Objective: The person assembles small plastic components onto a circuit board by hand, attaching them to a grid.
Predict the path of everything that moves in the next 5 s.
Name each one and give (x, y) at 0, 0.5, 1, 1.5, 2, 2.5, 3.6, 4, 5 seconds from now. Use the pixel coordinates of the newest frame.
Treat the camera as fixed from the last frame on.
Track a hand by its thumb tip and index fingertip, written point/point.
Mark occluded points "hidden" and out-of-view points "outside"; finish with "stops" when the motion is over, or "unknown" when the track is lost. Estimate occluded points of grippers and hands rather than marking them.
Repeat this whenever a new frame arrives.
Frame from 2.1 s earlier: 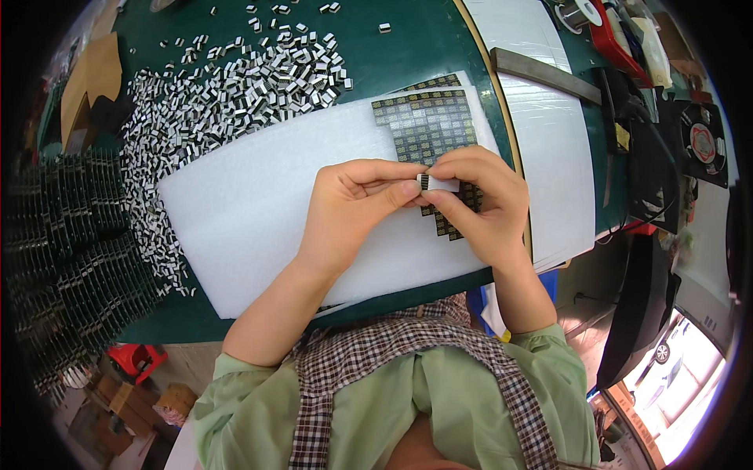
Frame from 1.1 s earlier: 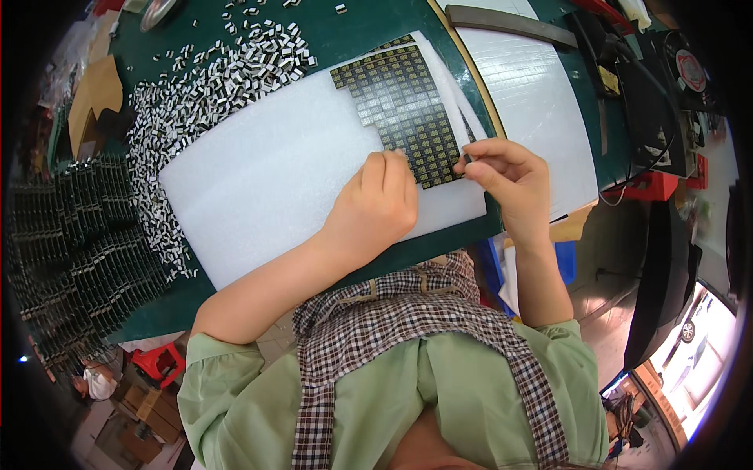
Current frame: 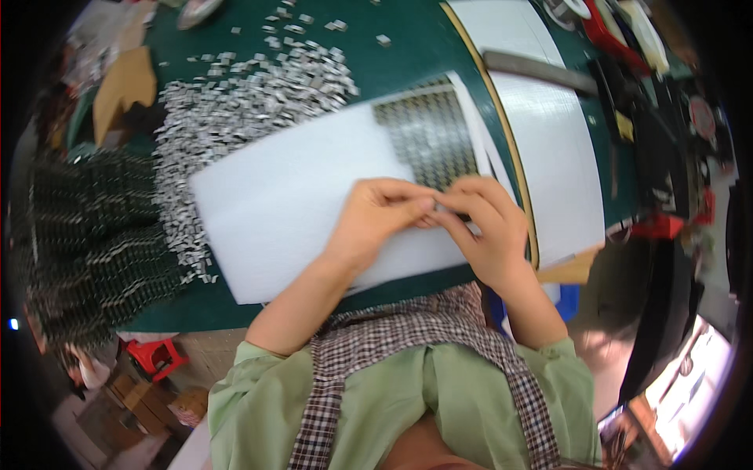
white adhesive strip with black edge: (445, 207) (468, 224) (531, 176) (524, 179) (518, 181) (484, 216) (454, 220) (454, 235) (470, 232)
small black and silver component: (434, 206) (455, 228) hidden hidden hidden hidden hidden hidden hidden
small black and silver component: hidden hidden hidden hidden hidden (432, 212) (440, 217) (437, 229) (458, 228)
left hand: (434, 206)/(440, 201) (427, 223)/(432, 216) (436, 211)/(438, 178) (448, 231)/(449, 218) (442, 235)/(444, 223) (421, 208)/(430, 200) (430, 213)/(435, 204) (428, 230)/(434, 216) (445, 222)/(452, 213)
right hand: (443, 216)/(449, 201) (465, 230)/(468, 215) (535, 173)/(529, 167) (527, 173)/(524, 159) (522, 180)/(519, 168) (477, 226)/(483, 206) (449, 226)/(453, 209) (456, 231)/(458, 218) (467, 238)/(474, 221)

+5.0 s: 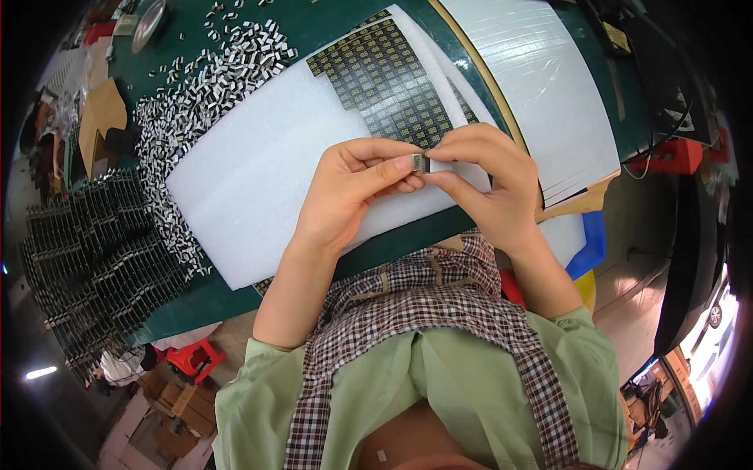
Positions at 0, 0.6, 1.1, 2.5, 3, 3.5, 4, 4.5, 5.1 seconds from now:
white adhesive strip with black edge: (439, 166) (465, 155) (484, 147) (453, 173) (481, 155) (447, 180) (446, 185) (446, 183) (437, 181)
small black and silver component: (419, 163) (339, 113) (279, 83) hidden hidden hidden hidden hidden hidden
left hand: (405, 159)/(416, 149) (417, 171)/(424, 160) (398, 160)/(405, 128) (386, 169)/(391, 146) (413, 169)/(419, 148) (425, 171)/(434, 161) (423, 173)/(431, 166) (420, 176)/(426, 167) (427, 184)/(431, 171)
right hand: (438, 174)/(440, 151) (431, 182)/(432, 165) (483, 158)/(483, 134) (453, 178)/(453, 159) (476, 164)/(480, 142) (440, 187)/(451, 167) (439, 189)/(449, 170) (445, 191)/(451, 171) (445, 190)/(446, 174)

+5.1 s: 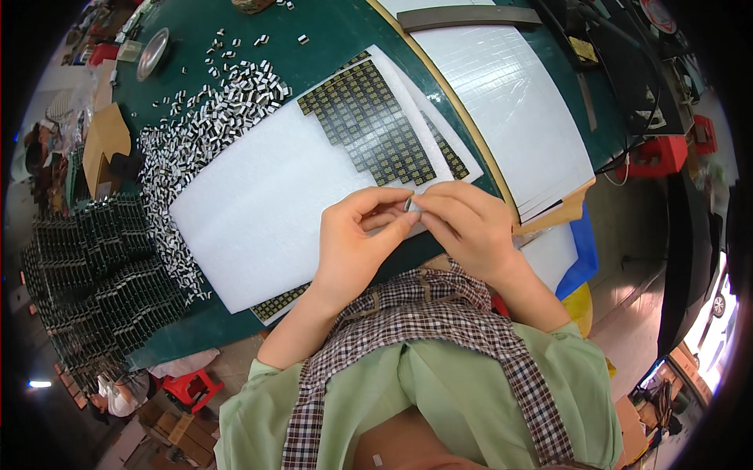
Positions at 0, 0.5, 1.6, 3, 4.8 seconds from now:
white adhesive strip with black edge: (416, 206) (464, 164) (446, 206) (557, 224) (430, 220)
left hand: (407, 209)/(411, 197) (410, 203)/(421, 174) (420, 199)/(433, 195) (479, 221)/(505, 188) (396, 218)/(408, 204)
right hand: (424, 213)/(423, 199) (462, 177)/(462, 163) (434, 214)/(440, 193) (582, 214)/(565, 207) (423, 230)/(425, 209)

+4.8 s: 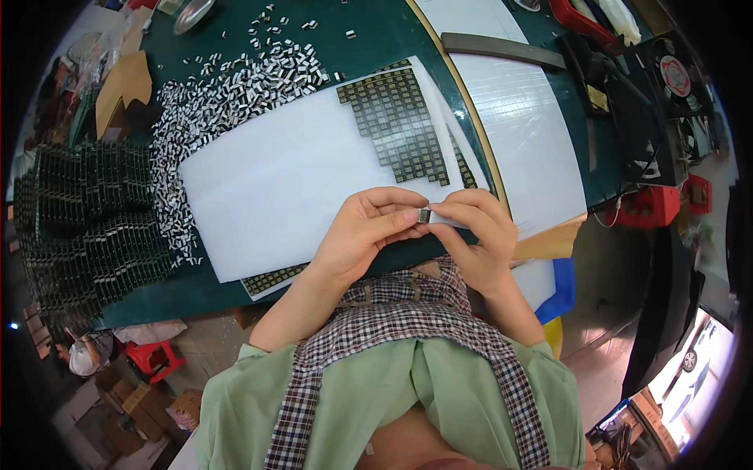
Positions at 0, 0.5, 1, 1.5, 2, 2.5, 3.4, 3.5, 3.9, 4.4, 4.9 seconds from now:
white adhesive strip with black edge: (440, 217) (429, 222) (475, 202) (467, 212) (452, 220) (457, 212) (452, 214) (449, 215) (443, 219) (457, 207) (470, 196)
small black and silver component: (424, 215) (422, 215) (300, 133) (264, 131) stops
small black and silver component: hidden hidden hidden (418, 194) (434, 217) (396, 171) hidden hidden hidden hidden hidden
small black and silver component: hidden hidden hidden hidden hidden hidden (440, 208) (440, 209) (431, 209) (437, 210) (335, 111)
left hand: (410, 210)/(421, 200) (417, 220)/(421, 211) (373, 177)/(376, 146) (412, 196)/(418, 185) (426, 211)/(436, 208) (390, 198)/(396, 177) (429, 204)/(439, 203) (432, 206)/(441, 205) (422, 218)/(432, 206) (427, 219)/(432, 202) (357, 174)/(362, 146)
right hand: (432, 226)/(439, 206) (427, 228)/(432, 212) (472, 209)/(470, 195) (456, 216)/(462, 198) (438, 227)/(447, 206) (446, 221)/(450, 202) (437, 220)/(449, 202) (438, 219)/(449, 202) (435, 223)/(439, 207) (436, 221)/(442, 210) (460, 207)/(465, 186)

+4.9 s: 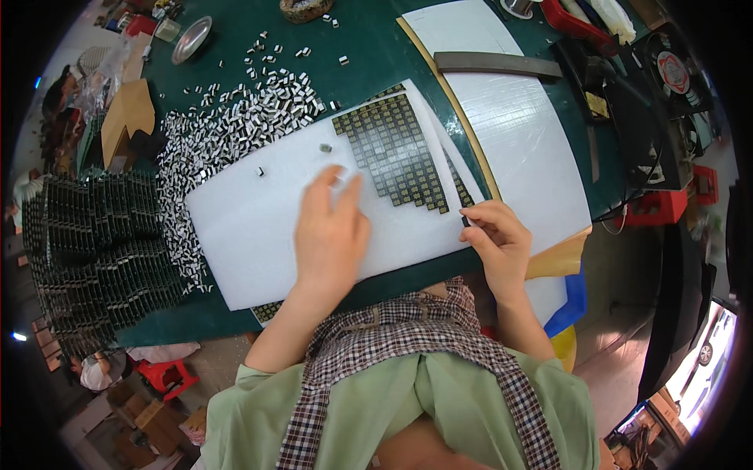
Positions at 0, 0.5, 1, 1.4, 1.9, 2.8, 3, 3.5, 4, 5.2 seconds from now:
white adhesive strip with black edge: (467, 222) (463, 238) (447, 247) (433, 244) (465, 226) (465, 228) (440, 241) (435, 243) (463, 227) (432, 238)
small black and silver component: (326, 148) (319, 132) stops
small black and silver component: hidden (384, 196) (428, 244) (425, 242) (337, 197) hidden hidden hidden hidden hidden
small black and silver component: hidden hidden hidden hidden hidden (381, 198) (419, 239) (419, 241) (293, 158) (275, 148)
left hand: (354, 208)/(356, 180) (388, 214)/(390, 196) (419, 240)/(427, 232) (422, 248)/(428, 235) (336, 213)/(337, 191) (382, 207)/(380, 196) (408, 236)/(416, 226) (411, 238)/(419, 230) (375, 207)/(383, 179) (415, 231)/(424, 228)
right hand: (458, 233)/(462, 213) (450, 248)/(453, 226) (432, 255)/(442, 234) (432, 253)/(437, 238) (459, 235)/(458, 221) (451, 236)/(458, 216) (430, 246)/(437, 227) (424, 249)/(432, 231) (445, 235)/(451, 217) (426, 242)/(433, 226)

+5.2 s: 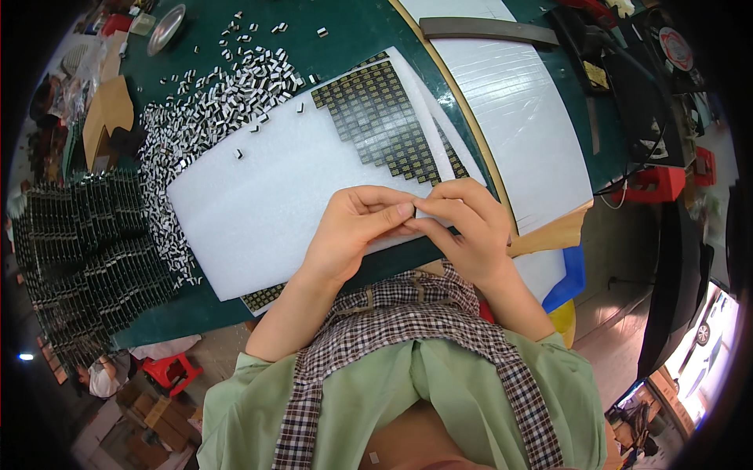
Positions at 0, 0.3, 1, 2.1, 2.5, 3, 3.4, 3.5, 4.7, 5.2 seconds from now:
white adhesive strip with black edge: (426, 214) (431, 221) hidden (486, 177) (471, 182) (450, 189) (439, 200) (437, 201) (484, 200) (459, 198)
small black and silver component: hidden hidden hidden hidden hidden (412, 176) (420, 196) (420, 197) hidden hidden
left hand: (407, 207)/(416, 204) (408, 216)/(415, 208) outside (404, 188)/(411, 163) (400, 190)/(410, 171) (405, 186)/(405, 167) (409, 191)/(419, 180) (409, 192)/(418, 181) (415, 199)/(426, 172) (415, 184)/(416, 167)
right hand: (419, 219)/(426, 202) (418, 226)/(420, 211) (462, 210)/(463, 202) (483, 185)/(480, 167) (473, 190)/(469, 166) (442, 203)/(445, 179) (431, 210)/(435, 189) (430, 211)/(434, 189) (478, 211)/(479, 188) (456, 209)/(459, 186)

